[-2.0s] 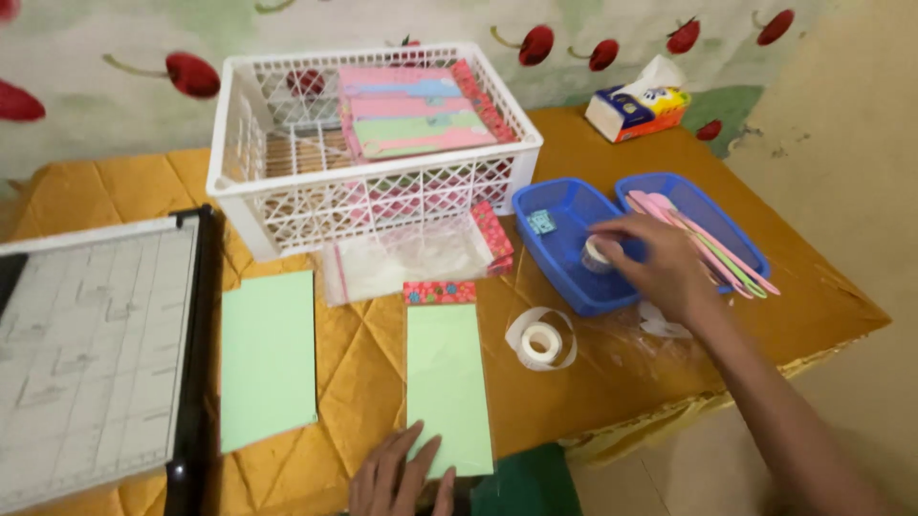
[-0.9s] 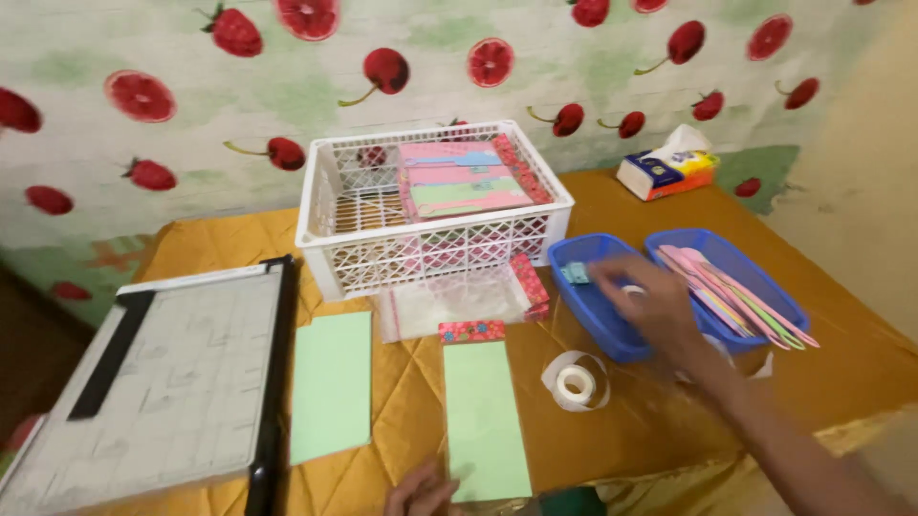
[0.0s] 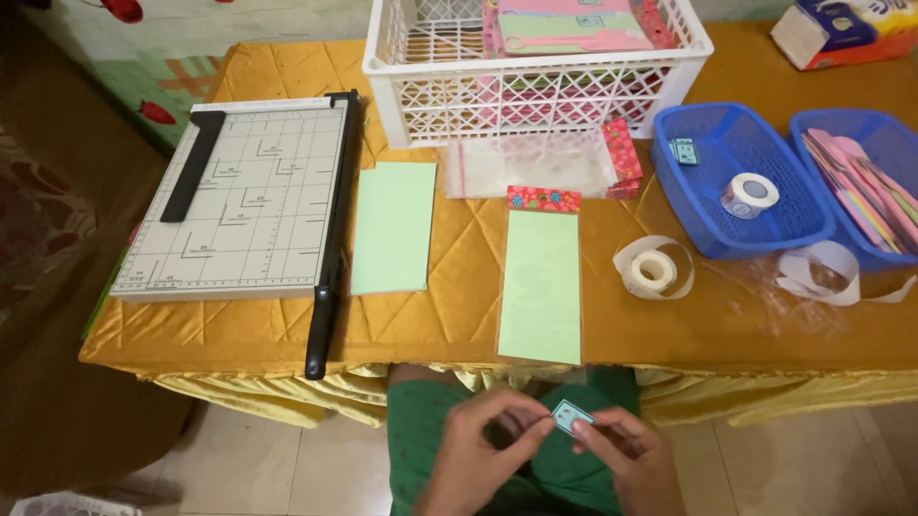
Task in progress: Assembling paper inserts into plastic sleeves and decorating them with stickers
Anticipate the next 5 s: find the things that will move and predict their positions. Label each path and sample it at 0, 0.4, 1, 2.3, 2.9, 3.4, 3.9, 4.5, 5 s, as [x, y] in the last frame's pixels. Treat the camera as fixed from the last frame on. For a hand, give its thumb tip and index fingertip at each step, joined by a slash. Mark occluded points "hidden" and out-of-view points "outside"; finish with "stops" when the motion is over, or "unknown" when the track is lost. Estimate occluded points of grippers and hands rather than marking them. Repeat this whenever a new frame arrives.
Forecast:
clear sleeve with green insert and red floral header: [541, 278] [541, 278] [568, 315] [537, 378] [554, 364] [559, 379] [565, 381] [555, 377] [540, 330]
small blue rectangular label: [572, 419] [568, 417] [573, 390] [550, 424] [567, 407] [536, 368] [538, 369] [523, 370] [502, 315]
left hand: [552, 426]/[550, 418] [530, 384]/[529, 379] [588, 437]/[588, 426] [498, 393]/[496, 386] [508, 381]/[509, 378] [525, 391]/[528, 382] [528, 394]/[531, 385] [522, 395]/[522, 389] [497, 334]/[494, 324]
right hand: [576, 431]/[582, 430] [576, 429]/[578, 427] [585, 413]/[585, 400] [615, 469]/[605, 461] [625, 487]/[584, 449] outside/[538, 420] [545, 509]/[546, 409] [538, 488]/[533, 410] [534, 502]/[546, 426]

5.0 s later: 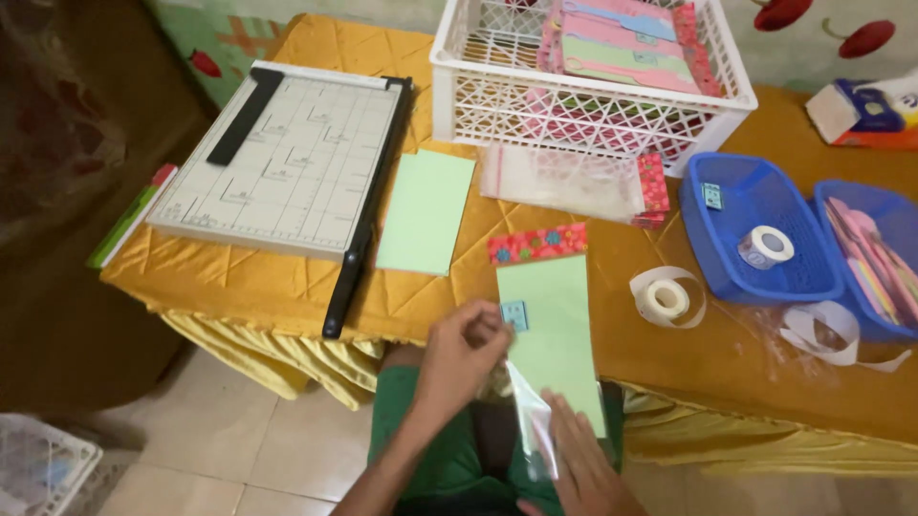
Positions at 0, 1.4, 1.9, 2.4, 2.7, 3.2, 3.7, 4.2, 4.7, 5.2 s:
clear sleeve with green insert and red floral header: [549, 335] [544, 305] stops
small blue rectangular label: [514, 315] [520, 274] stops
white sticker roll with trailing backing strip: [664, 300] [667, 301] [656, 324] [660, 336] [666, 329] [654, 331] stops
round white sticker: hidden hidden hidden hidden hidden [659, 361] [566, 241] [554, 240] [547, 249] [546, 250]
left hand: [508, 331]/[506, 322] [657, 309]/[679, 301] [662, 334]/[660, 325] [676, 350]/[678, 336] [667, 349]/[683, 337] [653, 353]/[644, 358] [561, 247]/[562, 242] [546, 244]/[544, 243] [537, 253]/[534, 253] [538, 253]/[532, 255]
right hand: [513, 500]/[541, 426] [673, 336]/[685, 319] [668, 341]/[683, 326] [685, 359]/[688, 348] [748, 379]/[759, 374] [655, 376]/[677, 371] [575, 251]/[570, 251] [558, 241]/[556, 241] [554, 251]/[554, 252] [554, 252]/[556, 254]

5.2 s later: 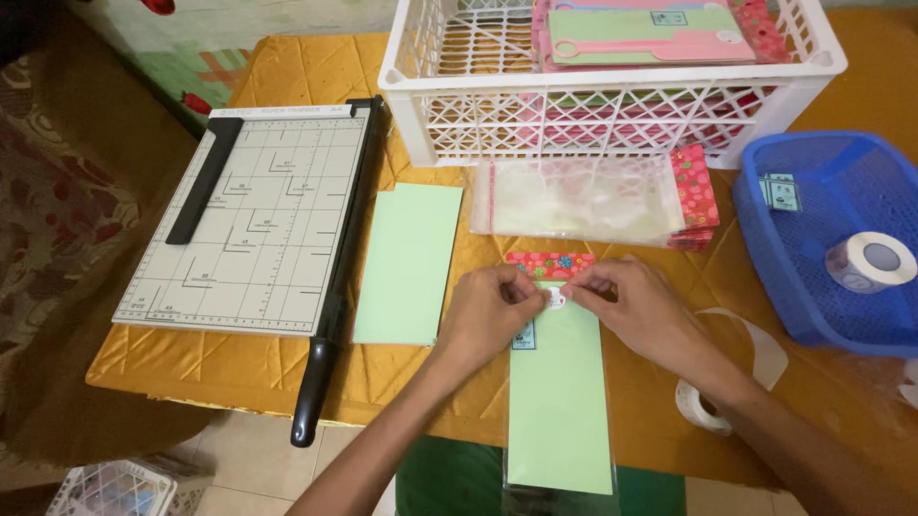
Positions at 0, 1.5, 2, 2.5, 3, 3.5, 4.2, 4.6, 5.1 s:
left hand: [542, 304]/[537, 304] [540, 296]/[542, 294] [540, 296]/[535, 294] [540, 299]/[531, 298] [536, 287]/[528, 277] [560, 280]/[544, 282] outside outside outside
right hand: [564, 298]/[568, 296] [576, 288]/[568, 287] [574, 289]/[566, 295] [563, 300]/[568, 292] [569, 286]/[572, 268] [764, 353]/[756, 352] outside outside outside

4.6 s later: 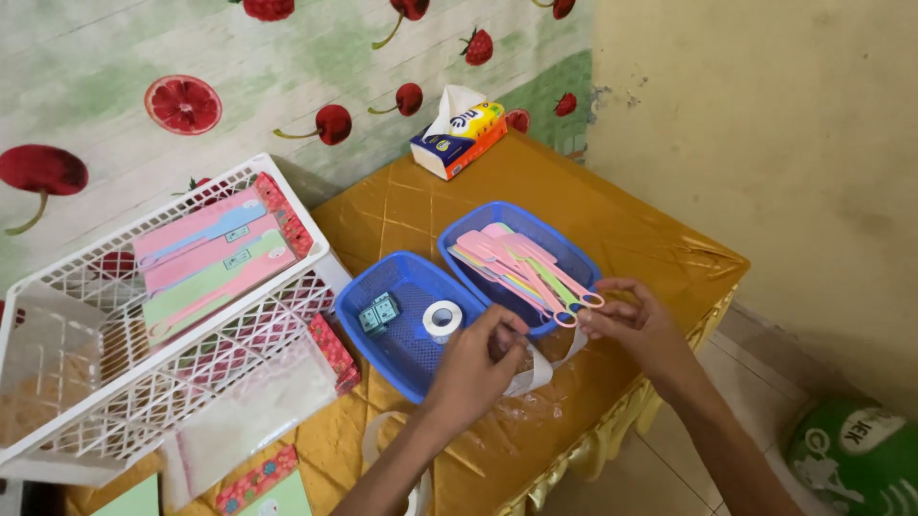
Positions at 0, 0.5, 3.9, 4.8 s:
clear sleeve with green insert and red floral header: [275, 499] [275, 499] [275, 499] outside
round white sticker: [268, 509] [268, 509] [268, 509] outside
pink spatula-shaped cutout with ring handle: [551, 267] [555, 255] outside outside
left hand: [519, 343]/[524, 335] [577, 445]/[581, 408] outside outside
right hand: [585, 317]/[594, 291] [606, 283]/[611, 275] outside outside

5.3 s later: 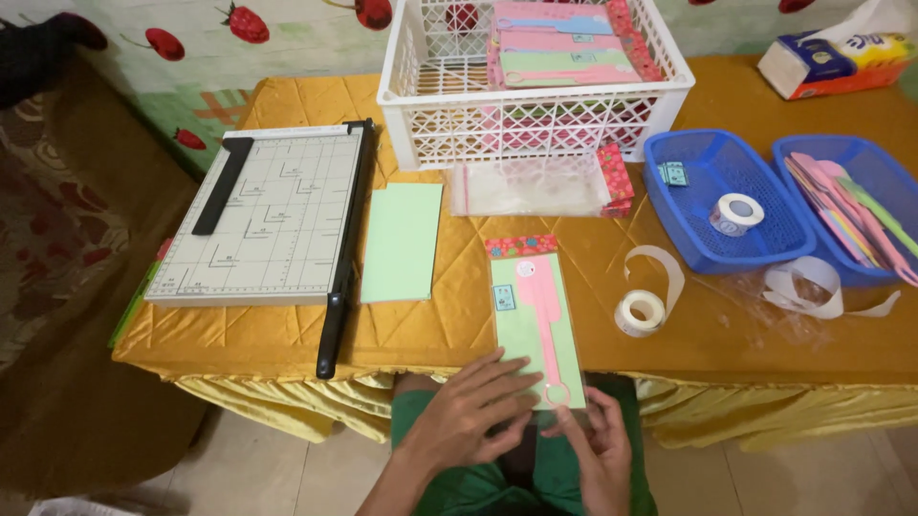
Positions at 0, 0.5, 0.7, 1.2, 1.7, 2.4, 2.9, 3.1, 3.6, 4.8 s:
clear sleeve with green insert and red floral header: [532, 325] [531, 328] [529, 324] [530, 330] [528, 334] [529, 336] [526, 329] [524, 325] [529, 323] [513, 331]
small blue rectangular label: [503, 297] [502, 300] [503, 295] [504, 302] [501, 306] [501, 306] [498, 304] [497, 302] [502, 299] [484, 309]
round white sticker: [525, 268] [524, 273] [527, 268] [527, 275] [525, 278] [526, 280] [522, 274] [522, 271] [528, 269] [507, 277]
pink spatula-shaped cutout with ring handle: [546, 327] [544, 331] [543, 328] [543, 336] [541, 338] [540, 342] [539, 336] [538, 332] [541, 331] [525, 337]
left hand: [532, 417]/[538, 400] [506, 419]/[508, 406] [481, 407]/[470, 404] [505, 421]/[487, 413] [510, 423]/[496, 409] [508, 430]/[503, 418] [500, 432]/[503, 413] [496, 430]/[506, 408] [484, 418]/[502, 404] [486, 429]/[499, 422]
right hand: [563, 413]/[581, 394] [586, 427]/[580, 414] [582, 424]/[575, 411] [580, 424]/[587, 396] [566, 435]/[576, 397] [560, 441]/[558, 413] [556, 438]/[555, 413] [555, 431]/[555, 411] [556, 418]/[569, 425] [556, 418]/[532, 411]

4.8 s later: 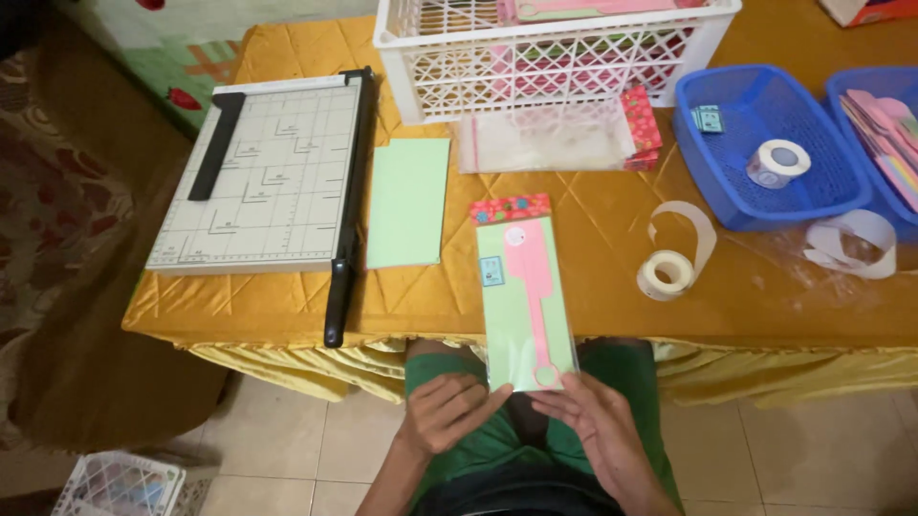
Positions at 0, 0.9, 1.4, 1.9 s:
clear sleeve with green insert and red floral header: [522, 294] [540, 308] [533, 331] [567, 359]
small blue rectangular label: [491, 271] [512, 285] [501, 312] [568, 323]
round white sticker: [515, 236] [544, 249] [533, 270] [626, 335]
pink spatula-shaped cutout with ring handle: [535, 300] [553, 320] [547, 344] [568, 379]
left hand: [494, 394]/[506, 387] [506, 399]/[489, 374] [535, 421]/[520, 400] [478, 404]/[465, 374]
right hand: [566, 381]/[542, 373] [568, 397]/[570, 387] [561, 401]/[558, 378] [598, 358]/[608, 371]

